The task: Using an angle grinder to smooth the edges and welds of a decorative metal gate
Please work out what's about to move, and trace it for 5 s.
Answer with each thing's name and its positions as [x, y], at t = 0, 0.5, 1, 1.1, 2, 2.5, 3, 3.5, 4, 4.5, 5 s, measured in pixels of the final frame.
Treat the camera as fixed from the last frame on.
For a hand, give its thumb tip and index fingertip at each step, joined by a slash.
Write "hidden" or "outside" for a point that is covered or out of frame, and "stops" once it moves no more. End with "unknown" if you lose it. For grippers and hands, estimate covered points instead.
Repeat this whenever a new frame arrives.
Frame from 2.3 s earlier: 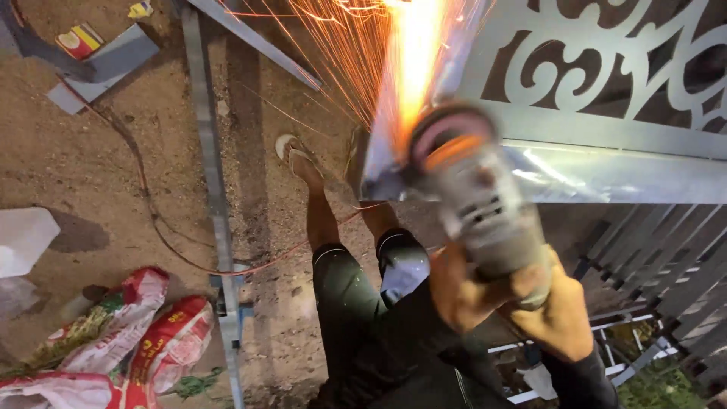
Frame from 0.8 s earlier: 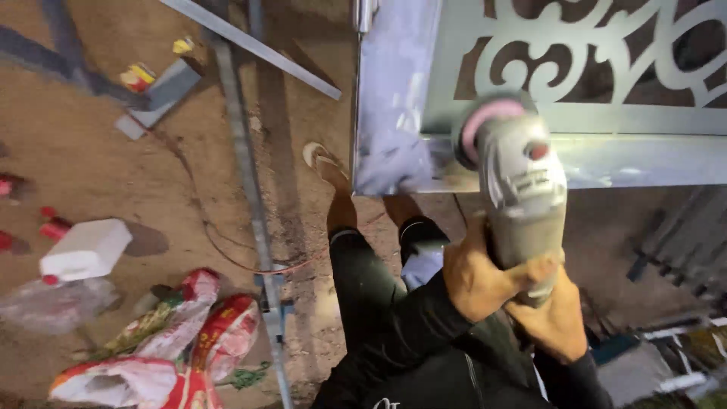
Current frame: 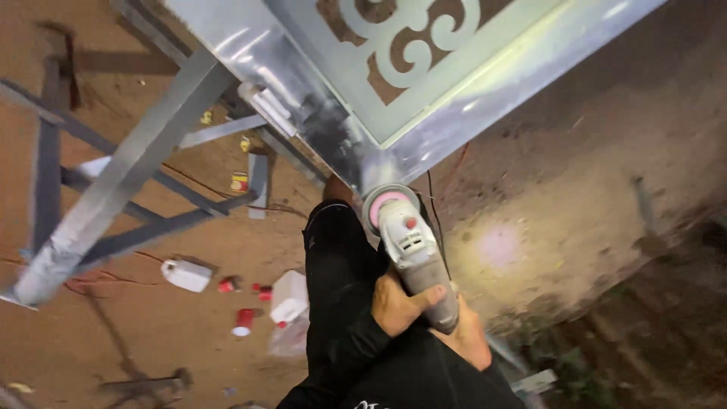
grey angle grinder with pink disc: [412, 252] [381, 255] [377, 241] [375, 238] [379, 252] [382, 241] [380, 227] [382, 251] [388, 278] [450, 289] [461, 290]
left hand: [441, 291]/[415, 260] [414, 283]/[397, 271] [408, 278]/[391, 268] [406, 273]/[391, 257] [414, 278]/[402, 263] [423, 270]/[404, 258] [422, 263]/[411, 246] [421, 281]/[400, 266] [425, 312]/[414, 293] [468, 371]/[440, 309] [497, 386]/[455, 315]
right hand: [427, 306]/[439, 284] [395, 324]/[411, 288] [387, 321]/[410, 283] [387, 315]/[407, 276] [392, 325]/[410, 282] [398, 319]/[412, 282] [395, 311]/[414, 274] [398, 319]/[416, 284] [414, 342]/[431, 307] [451, 356]/[474, 312] [459, 343]/[468, 313]

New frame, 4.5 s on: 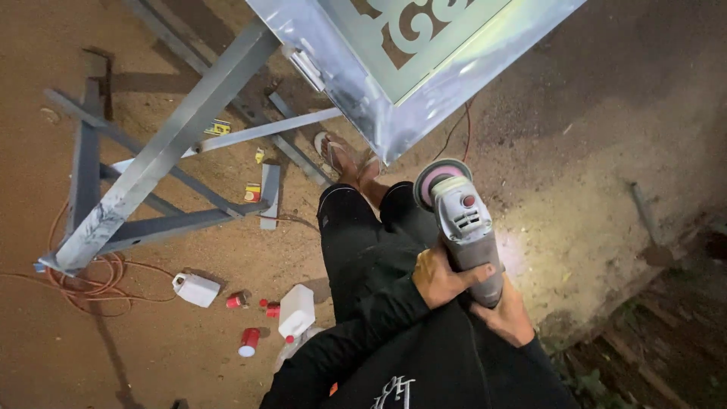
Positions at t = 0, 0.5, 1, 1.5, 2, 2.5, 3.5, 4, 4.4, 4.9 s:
grey angle grinder with pink disc: [466, 227] [475, 230] [422, 223] [391, 219] [388, 187] [385, 184] [385, 183] [384, 199] [383, 193] [379, 203]
left hand: [488, 269]/[459, 236] [516, 285]/[472, 244] [453, 261]/[425, 232] [417, 265]/[392, 224] [423, 219]/[387, 195] [428, 211]/[388, 190] [422, 208]/[391, 186] [424, 223]/[391, 201] [415, 222]/[392, 202] [417, 229]/[384, 208]
right hand: [471, 301]/[489, 263] [477, 295]/[483, 269] [408, 291]/[428, 267] [367, 285]/[397, 266] [369, 262]/[392, 246] [369, 263]/[394, 242] [375, 261]/[398, 237] [375, 274]/[399, 250] [376, 268]/[399, 247] [374, 276]/[397, 255]

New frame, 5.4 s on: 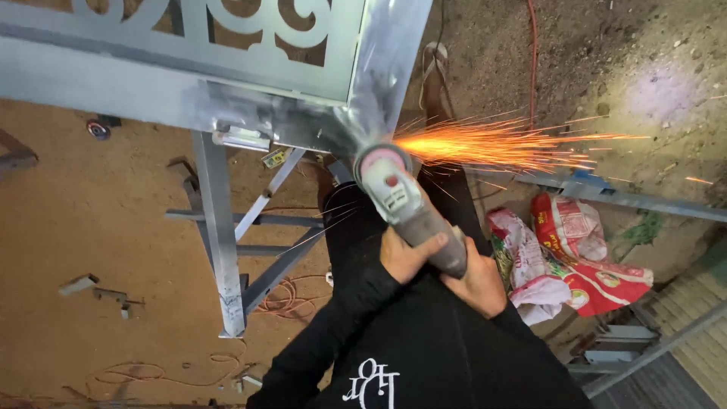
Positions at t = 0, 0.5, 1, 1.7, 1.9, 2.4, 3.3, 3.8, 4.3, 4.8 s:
grey angle grinder with pink disc: [406, 207] [394, 186] [395, 187] [391, 184] [407, 201] [405, 209] [394, 207] [395, 203] [387, 183] [389, 173]
left hand: [446, 233]/[411, 215] [438, 219]/[404, 200] [435, 218]/[404, 199] [435, 215]/[404, 199] [444, 227]/[412, 209] [436, 235]/[407, 215] [420, 237]/[395, 218] [423, 236]/[395, 215] [423, 222]/[397, 202] [429, 212]/[397, 190]
right hand: [443, 275]/[459, 238] [435, 261]/[450, 227] [434, 263]/[450, 226] [432, 262]/[449, 224] [442, 277]/[458, 238] [441, 276]/[459, 239] [435, 274]/[450, 236] [431, 275]/[452, 232] [431, 261]/[445, 223] [431, 255]/[447, 220]

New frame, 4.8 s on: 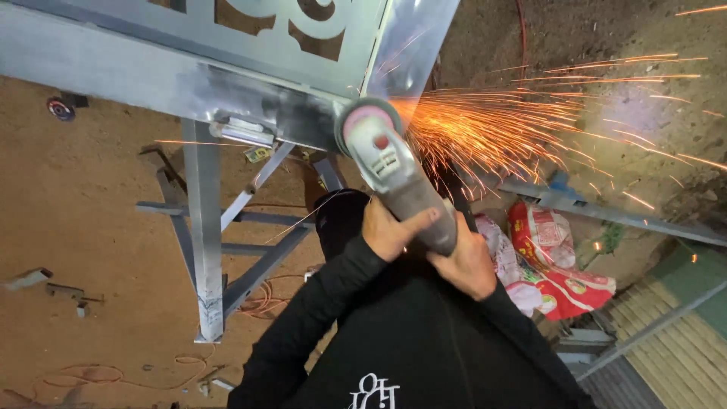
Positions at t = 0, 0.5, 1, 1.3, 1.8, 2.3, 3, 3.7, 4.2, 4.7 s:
grey angle grinder with pink disc: [394, 173] [408, 195] [425, 219] [414, 189] [412, 180] [417, 194] [406, 193] [419, 211] [415, 201] [407, 191]
left hand: [440, 216]/[403, 191] [448, 234]/[415, 209] [462, 259]/[435, 224] [457, 231]/[426, 205] [458, 222]/[427, 198] [464, 229]/[430, 210] [455, 231]/[423, 211] [458, 243]/[423, 220] [456, 242]/[422, 213] [449, 233]/[415, 209]
right hand: [431, 258]/[448, 223] [441, 273]/[458, 236] [454, 292]/[481, 254] [443, 269]/[468, 231] [443, 261]/[463, 223] [445, 272]/[464, 233] [444, 269]/[459, 232] [449, 279]/[468, 244] [445, 275]/[465, 240] [443, 270]/[460, 231]

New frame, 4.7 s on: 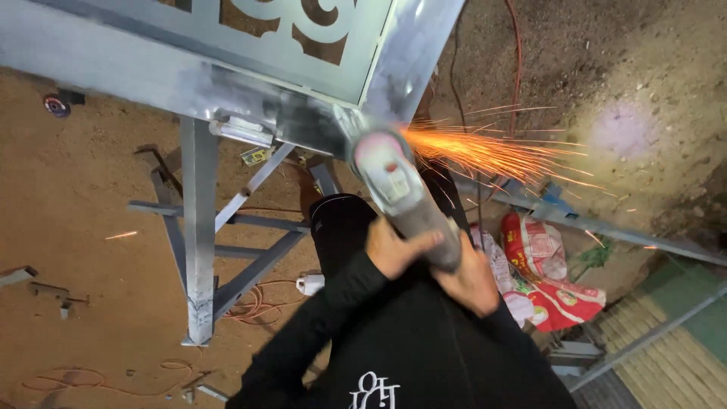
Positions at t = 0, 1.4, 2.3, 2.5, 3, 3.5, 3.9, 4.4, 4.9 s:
grey angle grinder with pink disc: [402, 194] [352, 171] [363, 165] [389, 208] [394, 208] [414, 228] [398, 204] [393, 200] [400, 209]
left hand: [442, 236]/[409, 212] [393, 221]/[366, 195] [405, 212]/[379, 193] [425, 243]/[396, 218] [428, 249]/[401, 223] [443, 267]/[426, 240] [433, 240]/[401, 215] [430, 238]/[397, 214] [438, 251]/[408, 227]
right hand: [436, 274]/[453, 236] [407, 251]/[418, 217] [408, 246]/[424, 211] [424, 280]/[438, 242] [430, 281]/[445, 246] [446, 299]/[466, 260] [429, 278]/[446, 239] [427, 276]/[444, 239] [435, 285]/[454, 247]

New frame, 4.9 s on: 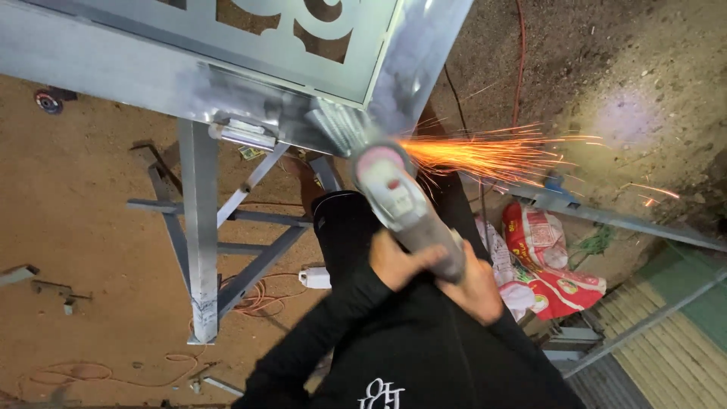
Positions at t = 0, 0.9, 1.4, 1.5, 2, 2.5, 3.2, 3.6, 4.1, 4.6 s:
grey angle grinder with pink disc: [406, 209] [389, 192] [391, 193] [400, 196] [414, 207] [415, 204] [459, 179] [444, 172] [435, 177] [412, 193]
left hand: [446, 255]/[415, 228] [427, 243]/[404, 220] [416, 248]/[389, 219] [418, 248]/[390, 214] [428, 254]/[400, 216] [442, 252]/[404, 212] [485, 255]/[445, 202] [477, 248]/[439, 195] [467, 236]/[434, 187] [449, 242]/[419, 201]
right hand: [441, 285]/[460, 246] [429, 269]/[451, 227] [425, 267]/[444, 226] [431, 268]/[446, 235] [437, 274]/[454, 241] [439, 274]/[459, 232] [458, 261]/[482, 230] [449, 239]/[476, 214] [435, 244]/[461, 218] [426, 253]/[452, 228]

